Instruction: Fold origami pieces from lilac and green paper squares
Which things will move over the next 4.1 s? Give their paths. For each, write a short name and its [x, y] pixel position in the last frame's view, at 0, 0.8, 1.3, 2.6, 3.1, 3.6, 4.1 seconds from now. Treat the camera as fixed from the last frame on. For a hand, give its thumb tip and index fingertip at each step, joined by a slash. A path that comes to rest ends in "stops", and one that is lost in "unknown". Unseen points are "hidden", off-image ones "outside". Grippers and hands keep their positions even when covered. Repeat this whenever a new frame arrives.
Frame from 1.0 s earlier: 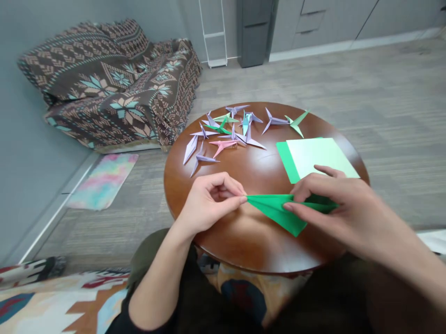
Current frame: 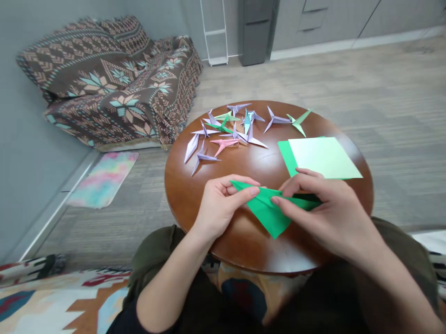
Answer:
left hand: [262, 192]/[259, 187] [244, 177]/[246, 177] [257, 189]/[254, 192] [251, 180]/[247, 181] [252, 180]/[248, 183] [264, 193]/[260, 195] [259, 185]/[251, 193]
right hand: [277, 198]/[286, 206] [278, 199]/[282, 209] [272, 202]/[274, 211] [271, 202]/[275, 214] [268, 201]/[272, 212] [268, 198]/[272, 209] [269, 200]/[272, 213]

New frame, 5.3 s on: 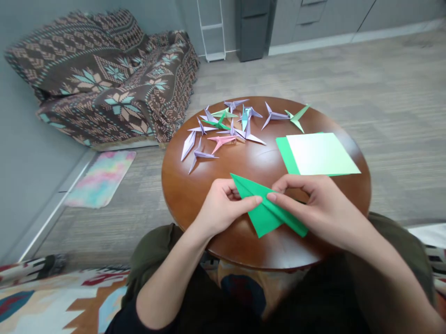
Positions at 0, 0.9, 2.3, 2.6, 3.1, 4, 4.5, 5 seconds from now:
green origami paper square: [263, 205] [267, 214] [269, 216] [270, 219] [275, 226] [278, 226] [271, 216] [274, 222]
left hand: [269, 204]/[265, 198] [257, 197]/[253, 198] [269, 211]/[257, 214] [269, 213]/[253, 214] [260, 210]/[250, 212] [236, 186]/[233, 188] [270, 211]/[263, 212] [251, 200]/[247, 200]
right hand: [267, 196]/[271, 206] [268, 201]/[275, 214] [269, 201]/[275, 215] [267, 204]/[274, 216] [270, 209]/[280, 220] [274, 210]/[283, 222] [269, 201]/[278, 213] [270, 207]/[280, 220]

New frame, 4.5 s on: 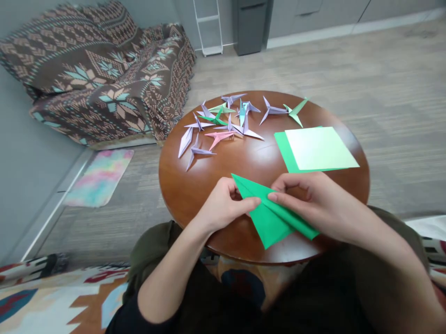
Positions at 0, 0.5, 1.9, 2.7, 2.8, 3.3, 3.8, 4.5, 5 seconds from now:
green origami paper square: [269, 212] [272, 218] [248, 192] [249, 173] [248, 173] [247, 175] [247, 181] [248, 177] [246, 177]
left hand: [268, 207]/[261, 207] [249, 196]/[244, 196] [240, 185]/[238, 178] [219, 165]/[223, 161] [227, 172]/[226, 161] [233, 184]/[230, 163] [235, 196]/[236, 170] [234, 193]/[232, 160] [230, 193]/[228, 154]
right hand: [266, 196]/[276, 208] [267, 203]/[277, 215] [267, 173]/[274, 178] [281, 157]/[284, 155] [281, 157]/[284, 156] [273, 171]/[271, 149] [267, 185]/[261, 163] stops

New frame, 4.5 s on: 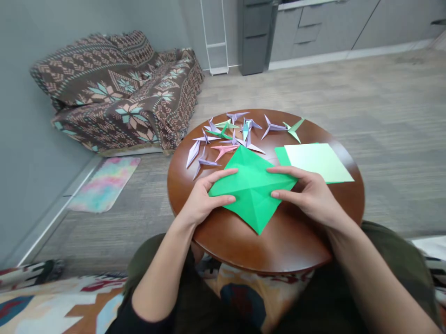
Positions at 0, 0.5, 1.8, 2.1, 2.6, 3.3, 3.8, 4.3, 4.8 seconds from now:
green origami paper square: [251, 187] [249, 188] [253, 188] [253, 198] [249, 190] [256, 181] [258, 192] [248, 179] [249, 181]
left hand: [238, 202]/[236, 171] [234, 201]/[233, 166] [233, 190]/[228, 186] [243, 189]/[244, 181] [238, 186]/[241, 177] [243, 192]/[232, 164] [231, 181]/[234, 182] [244, 191]/[236, 171] [238, 186]/[227, 170]
right hand: [268, 193]/[267, 174] [268, 195]/[265, 176] [277, 181]/[278, 183] [271, 185]/[275, 185] [274, 177]/[271, 176] [274, 178]/[276, 168] [278, 175]/[281, 165] [271, 191]/[278, 155] [272, 187]/[272, 176]

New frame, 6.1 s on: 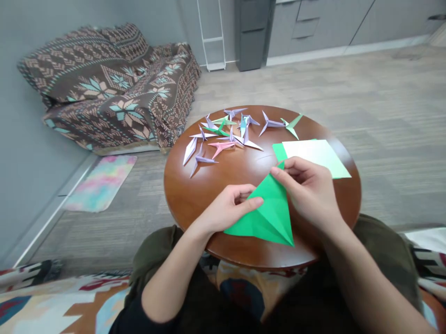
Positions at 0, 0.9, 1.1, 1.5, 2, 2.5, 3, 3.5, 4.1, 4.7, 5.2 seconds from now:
green origami paper square: [269, 213] [252, 225] [249, 210] [250, 209] [245, 207] [245, 207] [247, 194] [245, 196] [246, 206] [249, 210] [245, 204]
left hand: [272, 206]/[265, 206] [260, 217]/[249, 218] [266, 227]/[245, 212] [246, 222]/[242, 215] [236, 206]/[237, 207] [242, 208]/[237, 205] [240, 203]/[243, 200] [244, 190]/[239, 197] [239, 221]/[238, 213] [242, 215]/[242, 207] [230, 209]/[237, 207]
right hand: [268, 169]/[279, 179] [268, 217]/[261, 216] [265, 207]/[258, 207] [264, 208]/[254, 208] [274, 194]/[271, 195] [269, 200]/[269, 199] [269, 191]/[266, 190] [262, 196]/[263, 193] [270, 196]/[263, 203] [272, 191]/[273, 194] [265, 201]/[266, 202]

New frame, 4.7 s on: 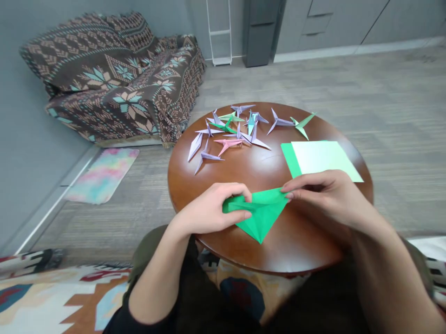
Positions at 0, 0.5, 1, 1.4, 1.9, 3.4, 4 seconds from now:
green origami paper square: [258, 211] [253, 204] [256, 202] [255, 203] [251, 170] [238, 182] [235, 176]
left hand: [250, 216]/[250, 208] [236, 208]/[244, 207] [263, 215]/[251, 211] [252, 197]/[250, 198] [249, 180]/[238, 161] [233, 173]/[221, 187] [232, 177]/[226, 179]
right hand: [284, 193]/[283, 195] [275, 203]/[275, 203] [269, 200]/[276, 200] [272, 191]/[282, 194] [287, 178]/[294, 186] [280, 175]/[289, 182] [285, 180]/[288, 181]

